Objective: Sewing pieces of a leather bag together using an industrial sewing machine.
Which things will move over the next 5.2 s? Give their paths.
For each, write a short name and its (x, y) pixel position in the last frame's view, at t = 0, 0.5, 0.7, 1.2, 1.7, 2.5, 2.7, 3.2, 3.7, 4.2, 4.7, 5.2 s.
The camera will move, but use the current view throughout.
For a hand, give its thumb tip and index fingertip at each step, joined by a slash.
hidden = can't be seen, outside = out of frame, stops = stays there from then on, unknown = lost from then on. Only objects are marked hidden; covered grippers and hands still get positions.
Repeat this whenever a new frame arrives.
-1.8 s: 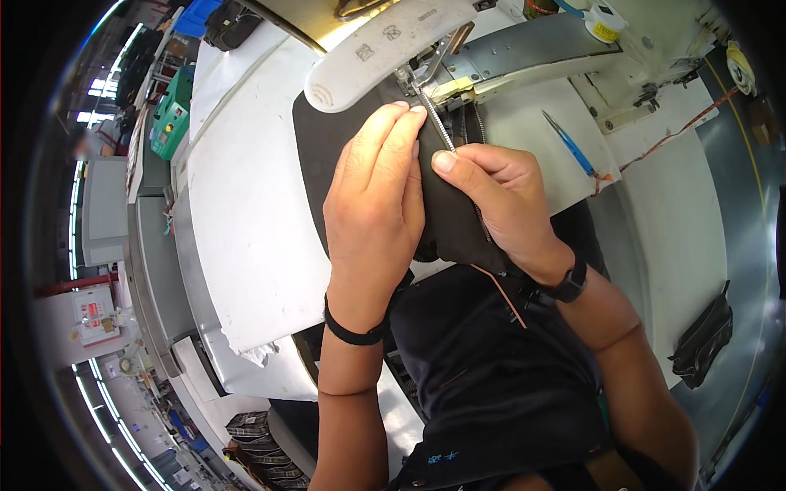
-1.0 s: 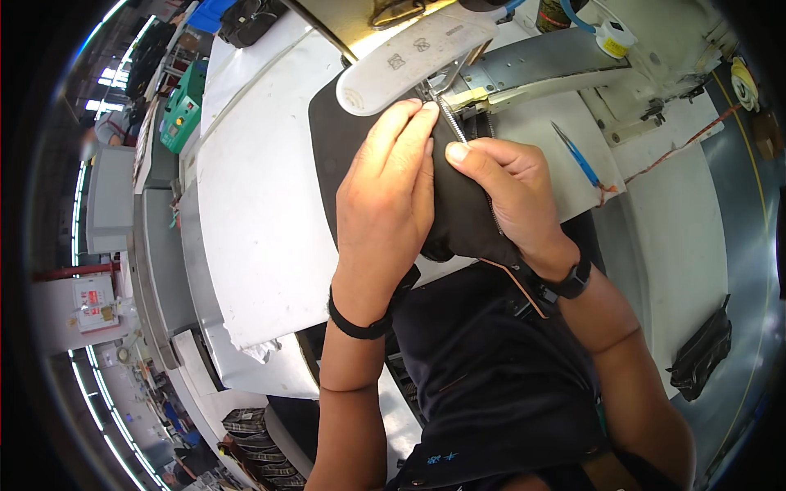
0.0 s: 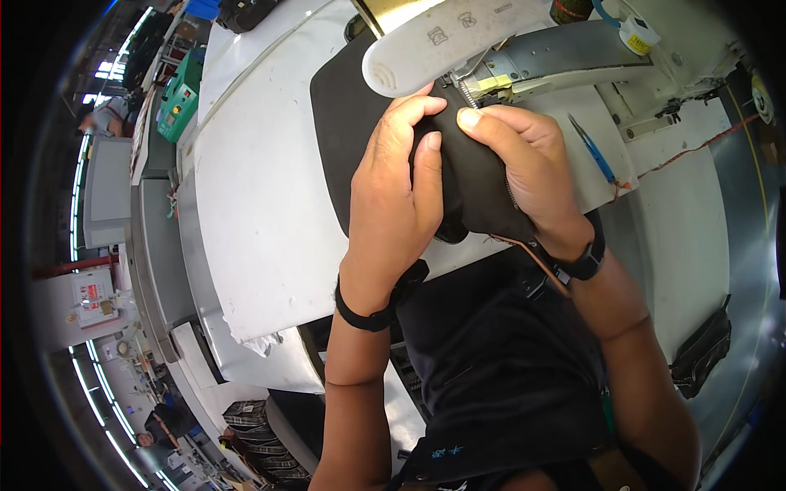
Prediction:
dark leather bag with zipper: (450, 150) (440, 148) (438, 147) (426, 153) (428, 156) (413, 151) (417, 153) (418, 152) (425, 127) (420, 132) (414, 119) (418, 139)
left hand: (430, 135)/(438, 102) (440, 191)/(439, 159) (463, 214)/(448, 184) (469, 234)/(479, 198) (440, 222)/(459, 200) (468, 236)/(486, 212) (456, 239)/(469, 221) (451, 234)/(465, 218) (446, 222)/(478, 162) (439, 227)/(478, 177) (433, 195)/(476, 152) (414, 179)/(458, 130)
right hand: (469, 116)/(455, 138) (508, 199)/(503, 200) (507, 219)/(502, 205) (504, 218)/(514, 208) (504, 218)/(507, 221) (514, 208)/(505, 224) (511, 216)/(506, 232) (512, 216)/(503, 231) (512, 216)/(495, 232) (514, 213)/(499, 229) (502, 185)/(487, 205) (492, 160)/(477, 174)

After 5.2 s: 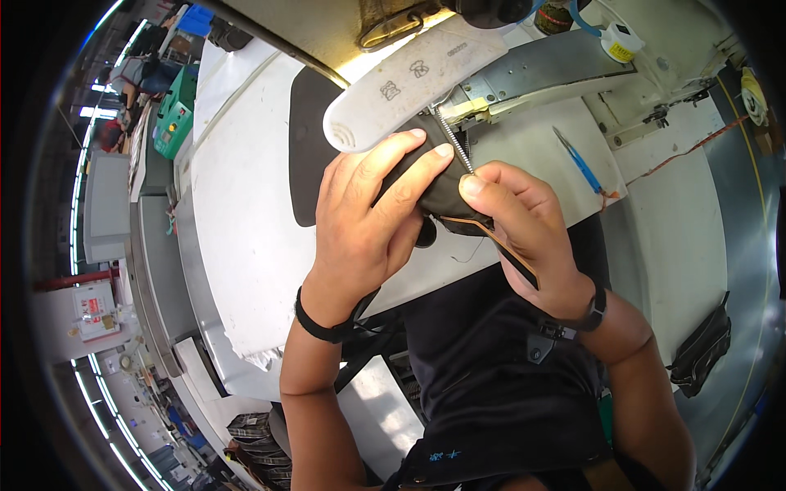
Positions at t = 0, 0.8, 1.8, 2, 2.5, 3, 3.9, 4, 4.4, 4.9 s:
dark leather bag with zipper: (399, 166) (383, 153) (335, 152) (414, 149) (423, 146) (447, 145) (465, 139) (454, 139) (460, 135) (438, 135)
left hand: (399, 202)/(438, 154) (385, 170)/(422, 136) (437, 185)/(445, 133) (423, 162)/(425, 126) (423, 162)/(419, 137) (426, 163)/(430, 136) (453, 153)/(441, 126) (453, 150)/(442, 122) (445, 149)/(439, 130) (435, 149)/(431, 132)
right hand: (471, 185)/(456, 199) (459, 157)/(440, 164) (464, 113)/(433, 136) (459, 117)/(436, 145) (465, 151)/(458, 143) (480, 134)/(485, 132) (469, 121)/(480, 102) (468, 109)/(475, 83) (474, 82)/(477, 84) (463, 153)/(474, 144)

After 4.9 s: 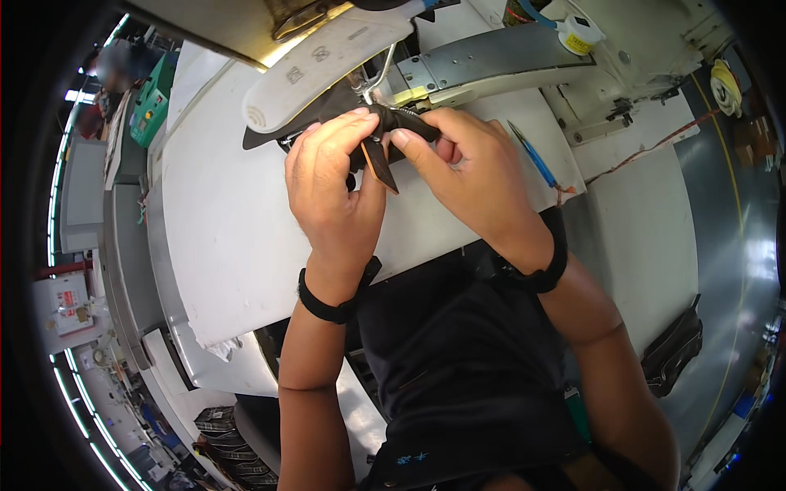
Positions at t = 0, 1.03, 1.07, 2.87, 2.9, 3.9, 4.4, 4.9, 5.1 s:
dark leather bag with zipper: (383, 125) (400, 124) (400, 124) (359, 126) (356, 126) (369, 128) (377, 131) (375, 125) (372, 126)
left hand: (380, 139)/(373, 121) (393, 141)/(379, 117) (394, 141)/(379, 117) (355, 137)/(317, 101) (354, 134)/(319, 103) (344, 109)/(342, 91) (349, 108)/(351, 99) stops
right hand: (409, 143)/(422, 134) (410, 100)/(446, 112) (409, 100)/(446, 113) (397, 159)/(411, 145) (395, 160)/(408, 144) (389, 129)/(399, 125) (393, 116)/(412, 116) (393, 109)/(414, 118) (393, 108)/(415, 117)

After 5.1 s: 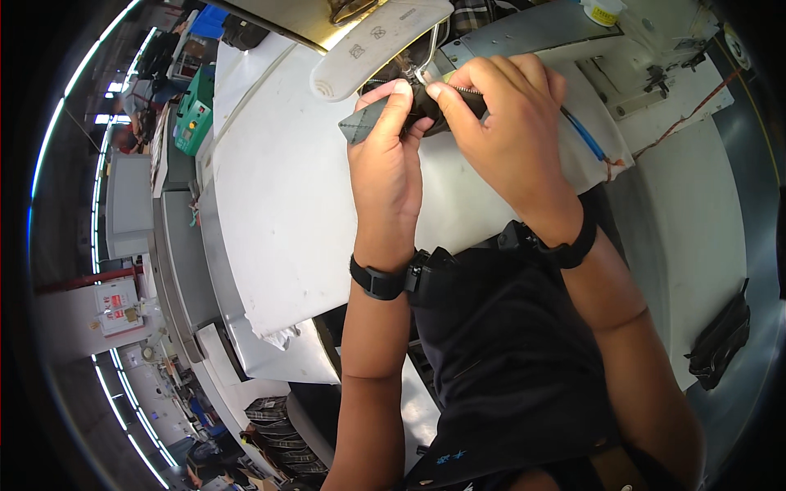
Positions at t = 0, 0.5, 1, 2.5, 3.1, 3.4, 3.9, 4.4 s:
dark leather bag with zipper: (424, 108) (423, 106) (422, 105) (422, 98) (429, 101) (412, 97) (432, 74) (436, 68)
left hand: (396, 88)/(400, 83) (397, 92)/(400, 82) (393, 84)/(401, 78) (385, 84)/(392, 77) (394, 89)/(397, 92) (380, 82)/(405, 76) (389, 65)/(404, 52) (384, 65)/(403, 52)
right hand: (441, 90)/(463, 97) (442, 89)/(469, 89) (442, 79)/(474, 86) (436, 67)/(472, 76) (439, 59)/(466, 74) (435, 86)/(455, 90) (501, 25)/(504, 16) (488, 26)/(466, 4)

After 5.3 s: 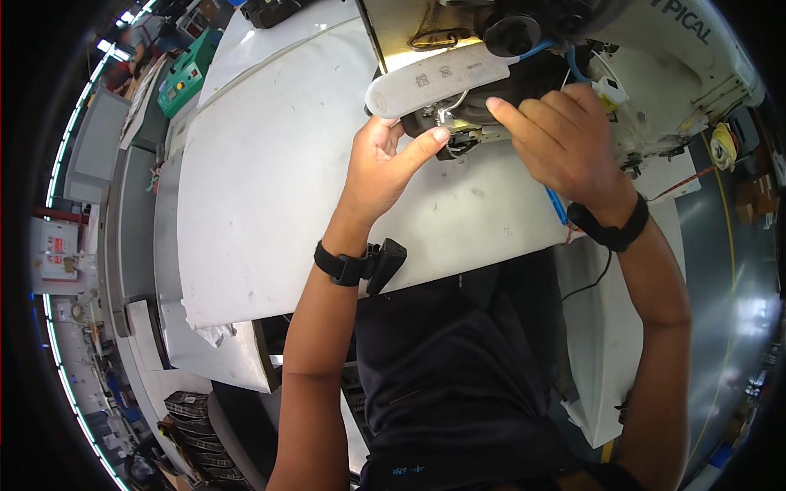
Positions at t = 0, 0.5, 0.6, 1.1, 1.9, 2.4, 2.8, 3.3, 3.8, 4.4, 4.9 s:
dark leather bag with zipper: (473, 108) (478, 99) (477, 96) (483, 100) (460, 97) (455, 96) (455, 93) (454, 94) (439, 113) (430, 118) (433, 120)
left hand: (443, 133)/(427, 85) (447, 135)/(432, 88) (444, 134)/(431, 88) (443, 125)/(431, 84) (428, 127)/(424, 90) (427, 125)/(428, 90) (426, 123)/(426, 88) (426, 119)/(429, 84) (423, 118)/(427, 87) (424, 118)/(429, 85) (419, 109)/(427, 81)
right hand: (526, 127)/(498, 101) (510, 133)/(470, 112) (511, 131)/(471, 110) (482, 163)/(467, 147) (440, 146)/(441, 148) (439, 142)/(440, 145) (440, 140)/(440, 147) (447, 158)/(454, 148) (435, 161)/(438, 163) (438, 157)/(437, 160) (442, 152)/(441, 165)

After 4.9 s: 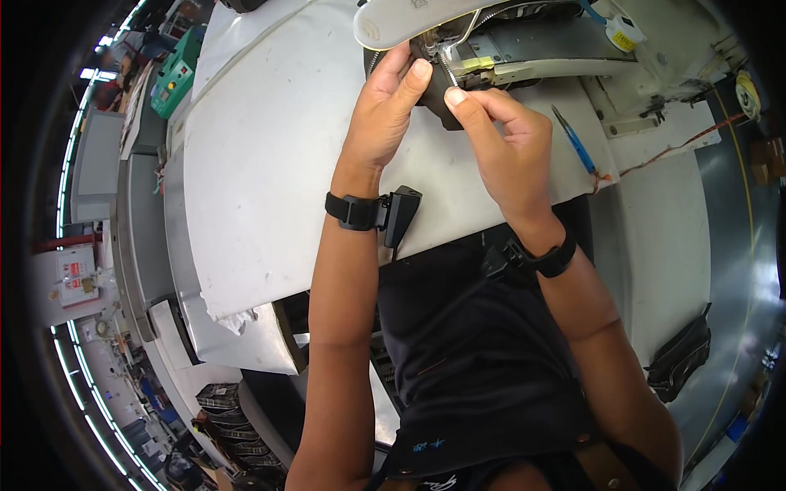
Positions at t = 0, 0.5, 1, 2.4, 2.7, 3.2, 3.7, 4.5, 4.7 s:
dark leather bag with zipper: (440, 68) (440, 75) (437, 44) (427, 28) (418, 33) (405, 45) (406, 58) (457, 168) (451, 171)
blue-handled thread snips: (577, 144) (577, 144) (577, 144) (611, 137) (606, 134) (618, 155) stops
left hand: (422, 57)/(428, 31) (423, 57)/(432, 28) (420, 57)/(420, 43) (384, 67)/(373, 42) (341, 64)/(342, 38) (335, 64)/(334, 39) (334, 33)/(336, 10) (401, 95)/(383, 70) (392, 124)/(371, 90)
right hand: (454, 98)/(453, 113) (449, 31)/(470, 106) (444, 34)/(456, 77) (605, 141)/(606, 133) (603, 142)/(605, 144) (460, 93)/(475, 53) (464, 113)/(470, 102) (471, 264)/(507, 267) (477, 266)/(510, 276)

